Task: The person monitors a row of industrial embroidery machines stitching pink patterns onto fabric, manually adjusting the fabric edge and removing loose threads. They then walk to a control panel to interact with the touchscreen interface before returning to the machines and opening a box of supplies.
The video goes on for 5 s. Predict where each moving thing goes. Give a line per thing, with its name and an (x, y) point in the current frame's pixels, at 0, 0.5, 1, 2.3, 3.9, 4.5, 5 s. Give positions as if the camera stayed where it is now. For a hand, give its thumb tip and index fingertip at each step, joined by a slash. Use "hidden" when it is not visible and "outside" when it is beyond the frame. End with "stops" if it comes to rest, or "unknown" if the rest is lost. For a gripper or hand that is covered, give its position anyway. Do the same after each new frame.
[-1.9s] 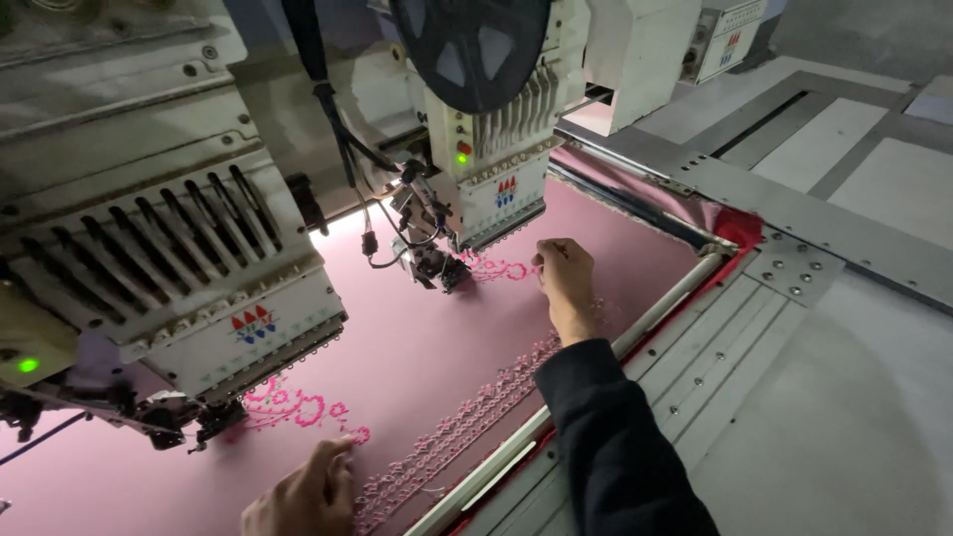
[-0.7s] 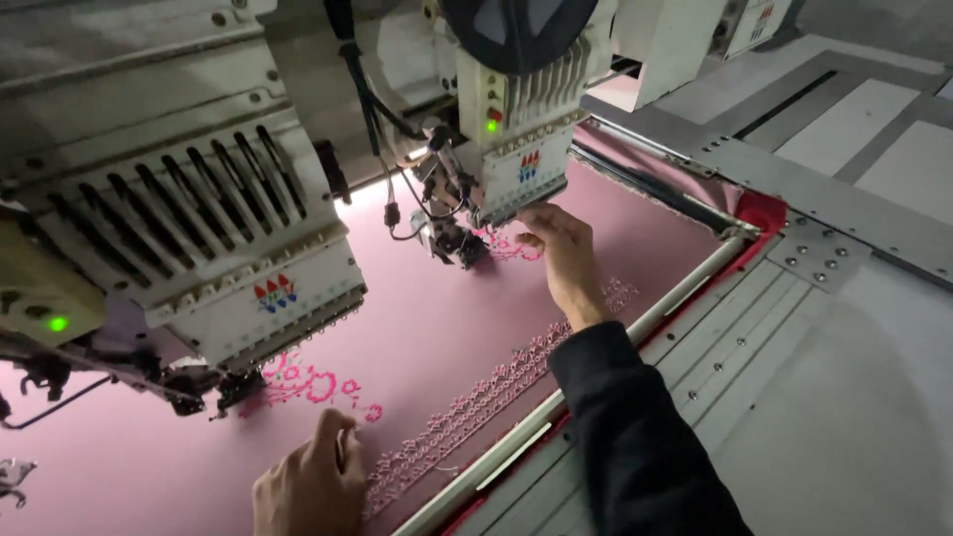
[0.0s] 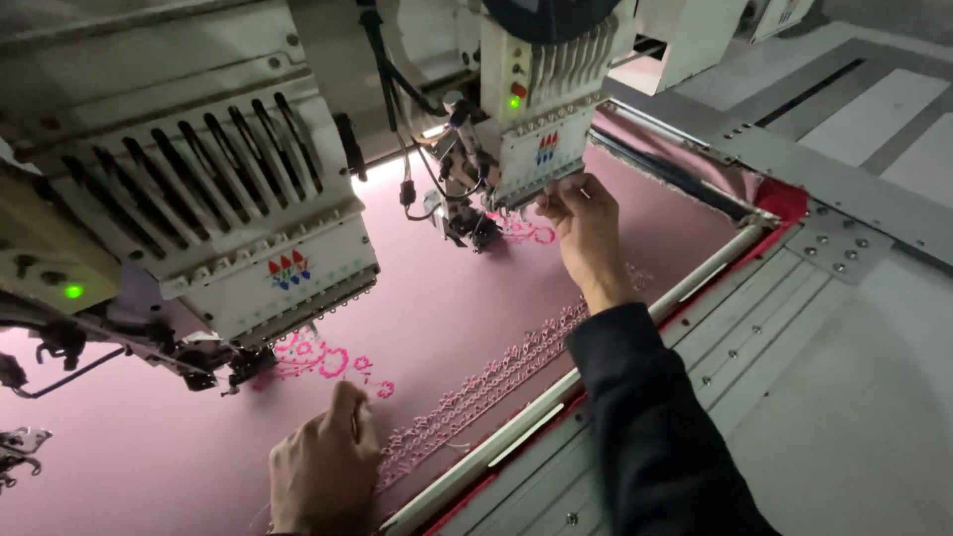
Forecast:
left hand: (361, 414)/(356, 413) (361, 413)/(355, 410) (358, 416)/(354, 414) (338, 408)/(336, 397) (351, 400)/(351, 389) (365, 398)/(368, 388) (365, 395)/(368, 388)
right hand: (558, 188)/(565, 194) (565, 193)/(570, 203) (556, 226)/(574, 244) (530, 234)/(551, 221) (525, 200)/(526, 203) (531, 196)/(529, 192) (557, 224)/(553, 228)

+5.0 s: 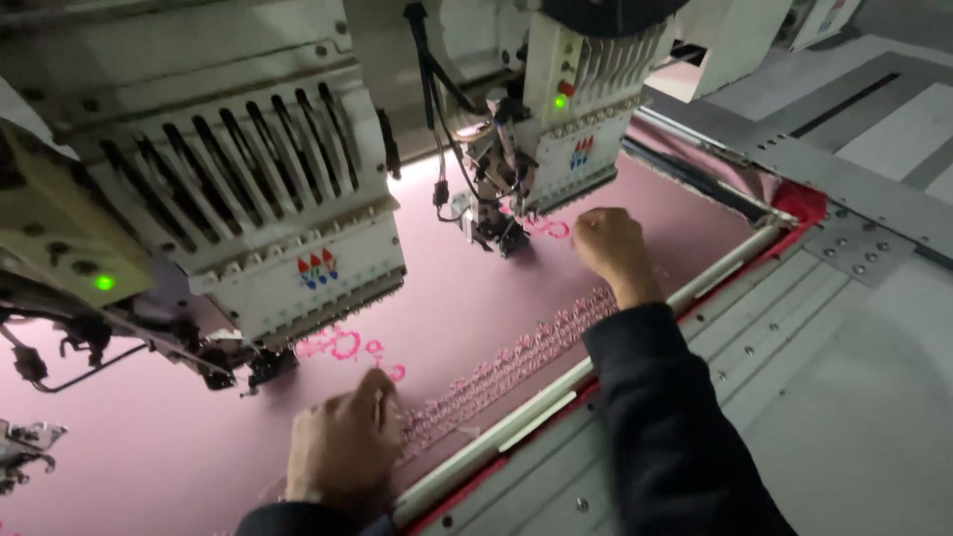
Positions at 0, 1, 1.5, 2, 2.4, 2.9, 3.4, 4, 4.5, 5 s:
left hand: (384, 399)/(387, 392) (389, 380)/(395, 375) (397, 364)/(425, 346) (380, 481)/(390, 479) outside unknown
right hand: (586, 229)/(580, 232) (437, 361)/(468, 314) (486, 372)/(453, 336) (462, 385)/(438, 373) outside unknown

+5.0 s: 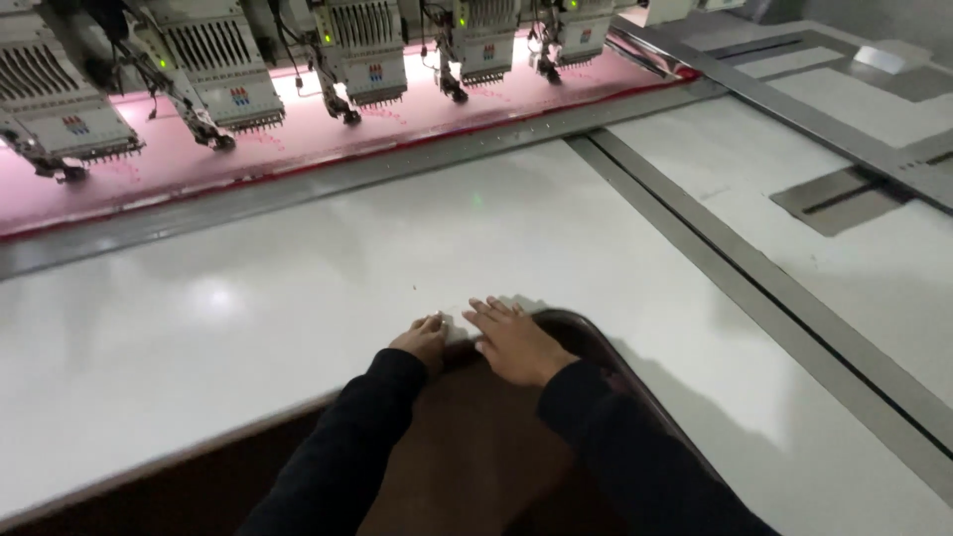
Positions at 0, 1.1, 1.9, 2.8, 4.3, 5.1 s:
left hand: (450, 360)/(447, 323) outside unknown
right hand: (477, 340)/(465, 313) outside unknown

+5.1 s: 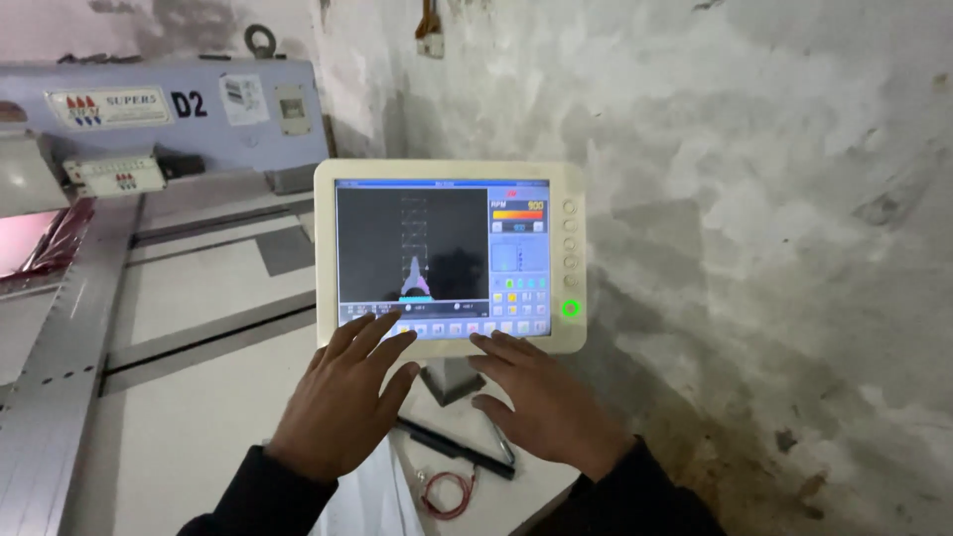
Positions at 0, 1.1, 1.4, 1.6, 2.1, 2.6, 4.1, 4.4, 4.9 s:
left hand: (413, 370)/(412, 336) (359, 405)/(350, 399) (368, 416)/(352, 393) (376, 415)/(352, 404) (385, 408)/(364, 407) (389, 408)/(365, 406) (387, 412)/(363, 409) (390, 415)/(366, 404) (373, 395)/(362, 397)
right hand: (475, 403)/(468, 363) (475, 406)/(491, 413) (466, 410)/(487, 418) (464, 414)/(489, 423) (489, 378)/(505, 392) (502, 379)/(511, 396) (495, 359)/(510, 383) (486, 359)/(499, 378) (468, 234)/(480, 249)

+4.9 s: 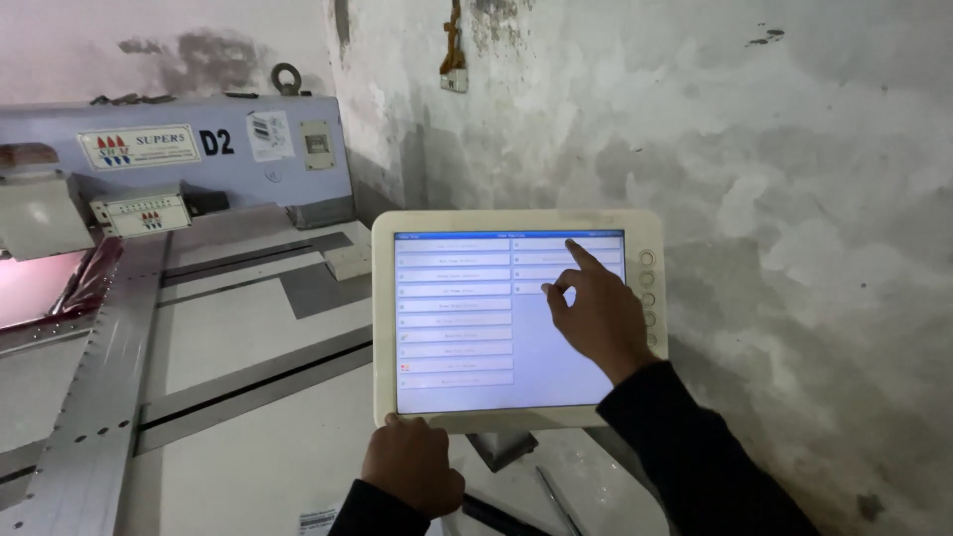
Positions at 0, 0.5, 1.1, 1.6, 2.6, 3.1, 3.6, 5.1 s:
left hand: (440, 472)/(425, 473) (443, 468)/(423, 467) (439, 462)/(420, 464) (447, 478)/(439, 456) (434, 430)/(445, 429) (434, 441)/(444, 432) stops
right hand: (547, 289)/(557, 305) (500, 378)/(510, 386) (493, 452)/(494, 455) (485, 425)/(480, 391) (493, 414)/(488, 322) (494, 414)/(483, 319) (497, 414)/(485, 324) (507, 408)/(482, 318)

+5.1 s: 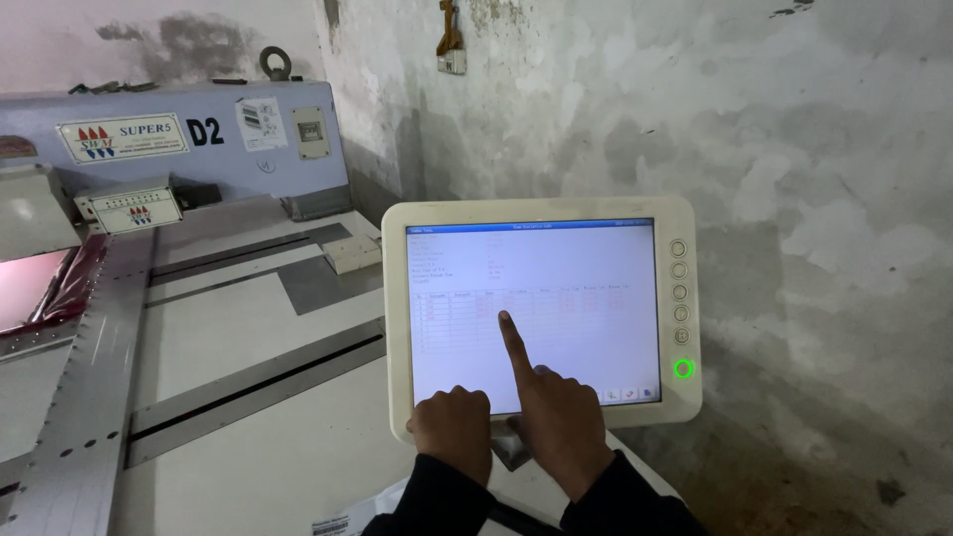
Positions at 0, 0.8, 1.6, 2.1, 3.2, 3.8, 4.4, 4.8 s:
right hand: (533, 414)/(505, 318) (539, 405)/(503, 313) (543, 402)/(506, 316) (536, 410)/(510, 315) (523, 417)/(513, 324) (521, 424)/(530, 340) (519, 440)/(545, 448) (529, 427)/(540, 361)

